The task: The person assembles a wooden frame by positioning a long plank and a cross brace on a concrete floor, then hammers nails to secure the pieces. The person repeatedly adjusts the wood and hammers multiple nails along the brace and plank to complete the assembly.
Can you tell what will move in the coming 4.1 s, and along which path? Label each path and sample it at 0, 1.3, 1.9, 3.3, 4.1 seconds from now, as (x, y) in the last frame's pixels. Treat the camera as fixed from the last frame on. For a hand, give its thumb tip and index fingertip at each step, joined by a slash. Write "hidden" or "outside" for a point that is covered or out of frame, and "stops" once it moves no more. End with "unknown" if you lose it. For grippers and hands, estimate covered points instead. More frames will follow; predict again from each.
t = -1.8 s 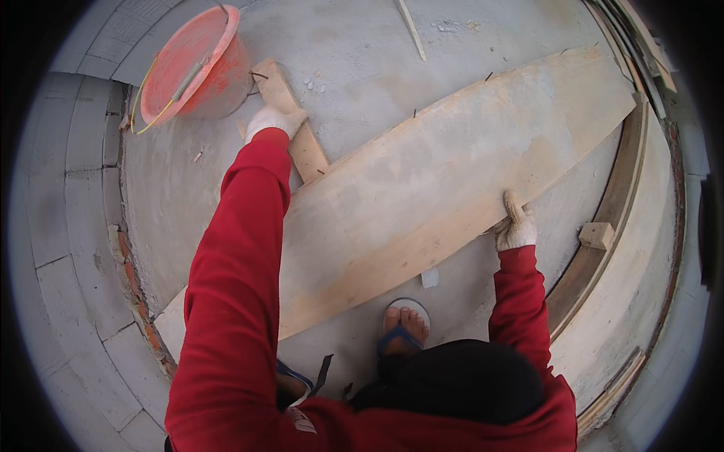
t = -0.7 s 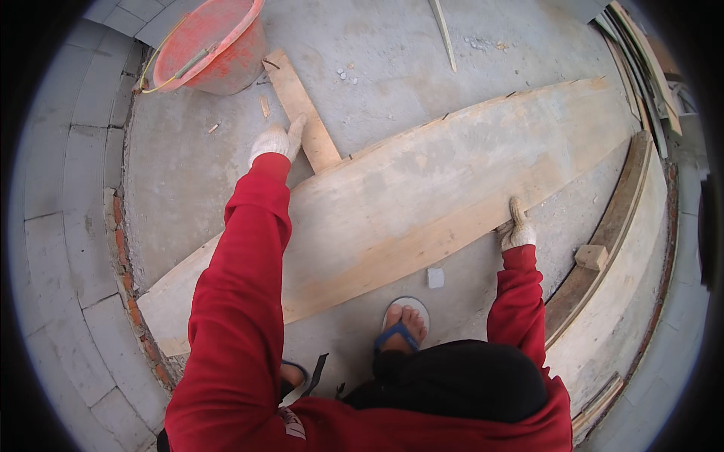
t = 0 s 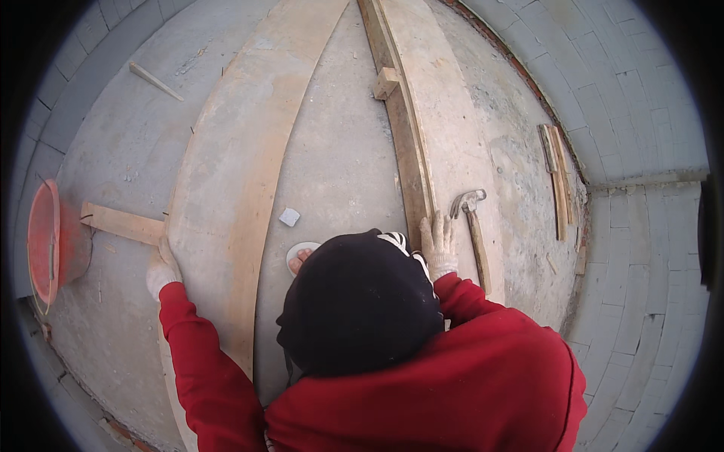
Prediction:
long wide plywood plank: (226, 186) (229, 228) (228, 233) (231, 231) (222, 232)
claw hammer: (474, 229) (306, 160) (193, 151) (208, 185) (321, 137)
left hand: (161, 236)/(159, 248) (165, 236)/(177, 256) (167, 239)/(178, 260) (168, 237)/(180, 258) (159, 246)/(169, 271)
right hand: (410, 257)/(426, 219) (323, 196)/(335, 193) (211, 192)/(217, 183) (216, 214)/(225, 201) (297, 182)/(309, 165)

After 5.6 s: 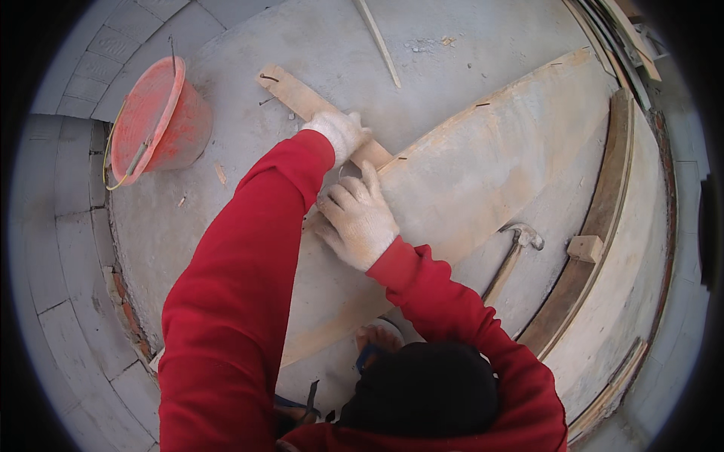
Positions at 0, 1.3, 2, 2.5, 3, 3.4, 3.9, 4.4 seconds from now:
long wide plywood plank: (413, 220) (395, 235) (395, 236) (393, 238) (391, 239) (391, 240) (391, 238) (394, 235)
claw hammer: (509, 260) (521, 264) (440, 185) (428, 176) (442, 174) (423, 190) (439, 179) (526, 240)
left hand: (333, 152)/(354, 133) (340, 174)/(337, 189) (340, 177)/(336, 195) (339, 181)/(336, 202) (337, 181)/(334, 202) (336, 181)/(333, 203) (334, 180)/(331, 200) (338, 176)/(332, 195)
right hand: (321, 227)/(324, 206) (512, 259)/(518, 255) (439, 186)/(455, 176) (430, 192)/(447, 194) (437, 182)/(451, 180) (418, 198)/(433, 193) (428, 182)/(444, 176) (515, 241)/(529, 240)

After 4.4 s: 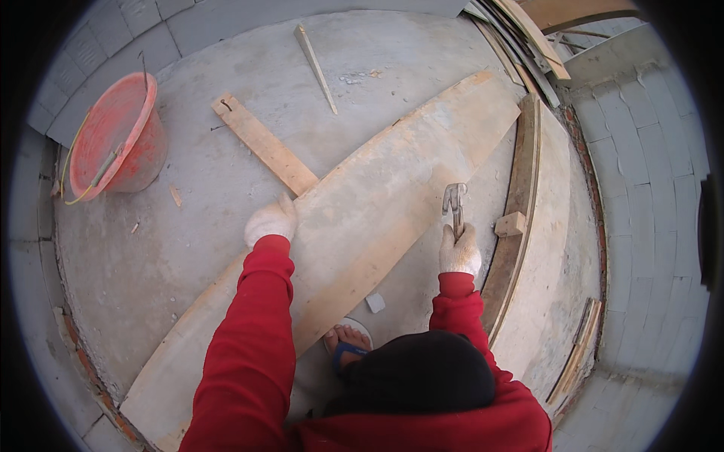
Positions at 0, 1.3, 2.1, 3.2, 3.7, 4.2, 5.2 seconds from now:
long wide plywood plank: (339, 243) (375, 222) (373, 209) (356, 227) stops
short wooden brace with nails: (266, 145) (317, 120) (340, 99) (330, 95) stops
claw hammer: (457, 220) (457, 236) (457, 236) (499, 153) (490, 120) (460, 144) (414, 144)
left hand: (285, 194)/(278, 215) (313, 124)/(332, 114) (338, 137)/(350, 108) (329, 170)/(313, 187) stops
right hand: (447, 228)/(459, 227) (288, 255)/(285, 237) (307, 225)/(299, 208) (480, 158)/(478, 152) (459, 119)/(456, 125) (435, 144)/(431, 151) (404, 155)/(412, 162)

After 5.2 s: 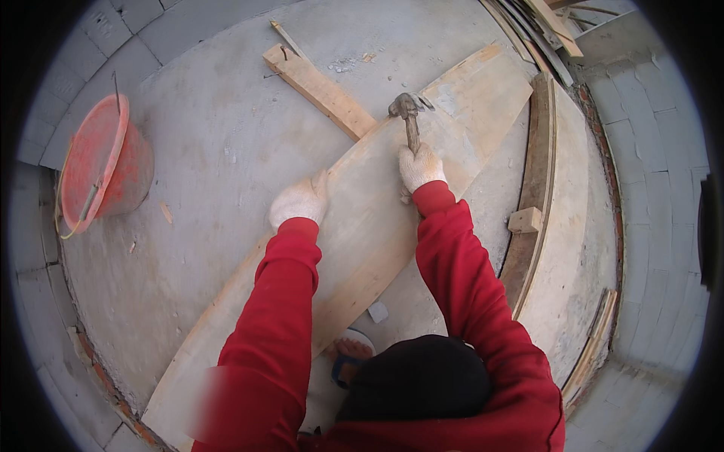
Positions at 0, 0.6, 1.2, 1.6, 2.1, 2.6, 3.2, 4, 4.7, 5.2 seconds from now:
long wide plywood plank: (353, 229) (309, 279) (274, 283) (283, 267) (287, 264) (341, 208) (403, 185) (388, 160) (378, 167) (378, 167)
short wooden brace with nails: (321, 92) (321, 92) (321, 92) (321, 92) (321, 92) (321, 92) (313, 91) (373, 38) (376, 28) (376, 28)
claw hammer: (412, 133) (474, 234) (474, 234) (474, 234) (474, 234) hidden hidden hidden (475, 231) (515, 127)
small gray square piece: (378, 312) (378, 312) (378, 312) (411, 306) hidden hidden hidden hidden hidden hidden
left hand: (322, 171)/(308, 188) (297, 378)/(290, 355) (284, 366)/(285, 338) (258, 378)/(266, 339) (269, 381)/(281, 348) (276, 376)/(280, 346) (311, 116)/(326, 110) (365, 57)/(385, 57) (373, 114)/(353, 88) (396, 124)/(373, 96)
right hand: (401, 146)/(411, 153) (425, 266)/(440, 245) (366, 295)/(377, 264) (407, 311)/(423, 299) (575, 203)/(588, 202) (473, 139)/(455, 142) (478, 163)/(465, 167) (450, 159)/(448, 159) (470, 243)/(478, 237) (507, 149)/(503, 143)

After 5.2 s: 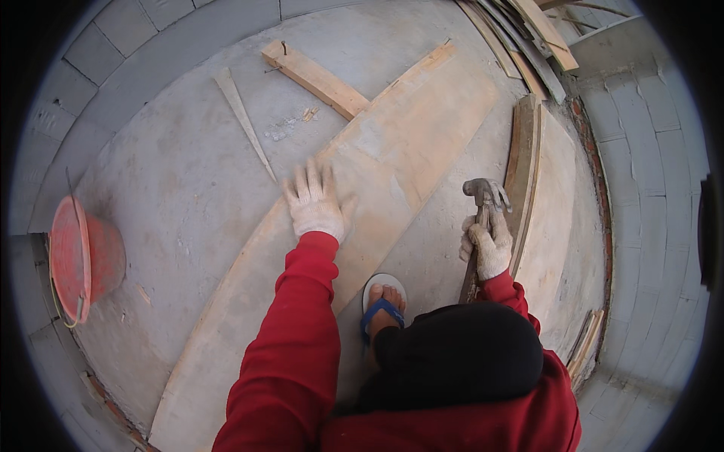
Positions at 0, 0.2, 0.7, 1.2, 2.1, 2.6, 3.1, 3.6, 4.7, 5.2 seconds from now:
long wide plywood plank: (334, 232) (334, 232) (334, 232) (334, 232) (334, 232) (334, 232) (351, 218) (357, 209) (373, 208) (371, 207)
claw hammer: (481, 226) (459, 155) (441, 99) (440, 86) (452, 75) (464, 119) (461, 175) (454, 176) (463, 100) (442, 103)
left hand: (355, 195)/(330, 162) (356, 182)/(328, 153) (350, 183)/(321, 154) (345, 185)/(319, 156) (346, 185)/(317, 157) (347, 183)/(318, 156) (344, 129)/(324, 141) (362, 101)/(345, 114) (357, 115)/(352, 126) (358, 115)/(353, 125)
right hand: (478, 229)/(476, 218) (450, 158)/(448, 162) (430, 103)/(439, 111) (427, 103)/(438, 104) (437, 81)/(446, 80) (444, 119)/(452, 130) (448, 170)/(450, 173) (444, 173)/(445, 176) (441, 100)/(439, 102) (417, 103)/(425, 111)

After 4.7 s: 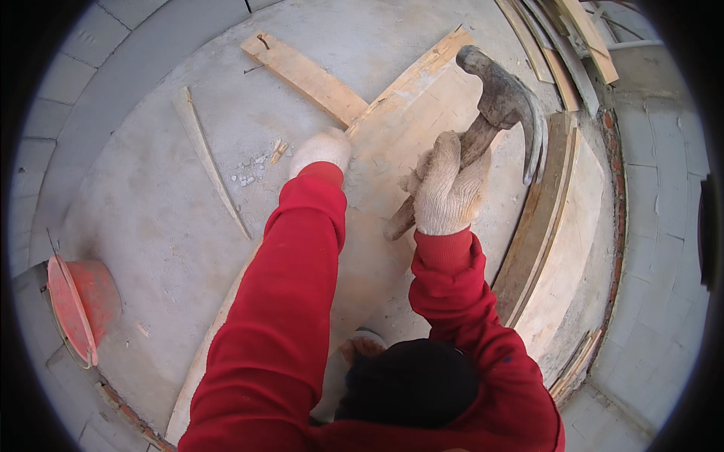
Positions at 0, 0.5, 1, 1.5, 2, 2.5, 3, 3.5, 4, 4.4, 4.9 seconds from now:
long wide plywood plank: (356, 243) (354, 243) (354, 234) (343, 249) (293, 271) (275, 253) (321, 139) (369, 118) (351, 190) (346, 206) (346, 206)
short wooden brace with nails: (305, 77) (305, 77) (305, 77) (305, 77) (305, 77) (305, 77) (334, 74) (405, 10) (385, 0) stops
claw hammer: (473, 141) (443, 137) (409, 116) (496, 216) (505, 214) (505, 214) (505, 214) (502, 213) (499, 212) (497, 211) (532, 161)
left hand: (334, 137)/(331, 147) (335, 138)/(332, 145) (334, 131)/(329, 146) (328, 147)/(303, 126) (344, 336)/(328, 304) (279, 325)/(280, 275) (196, 378)/(182, 325) (217, 365)/(210, 325) (294, 357)/(291, 327) (314, 321)/(312, 294) (329, 148)/(313, 124)
right hand: (441, 137)/(438, 137) (408, 135)/(421, 141) (398, 127)/(414, 134) (462, 230)/(486, 216) (404, 220)/(406, 214) (401, 174)/(413, 165) (404, 130)/(406, 94) (444, 74)/(452, 48) (468, 125)/(482, 115) (474, 214)/(499, 200) (510, 166)/(508, 160)

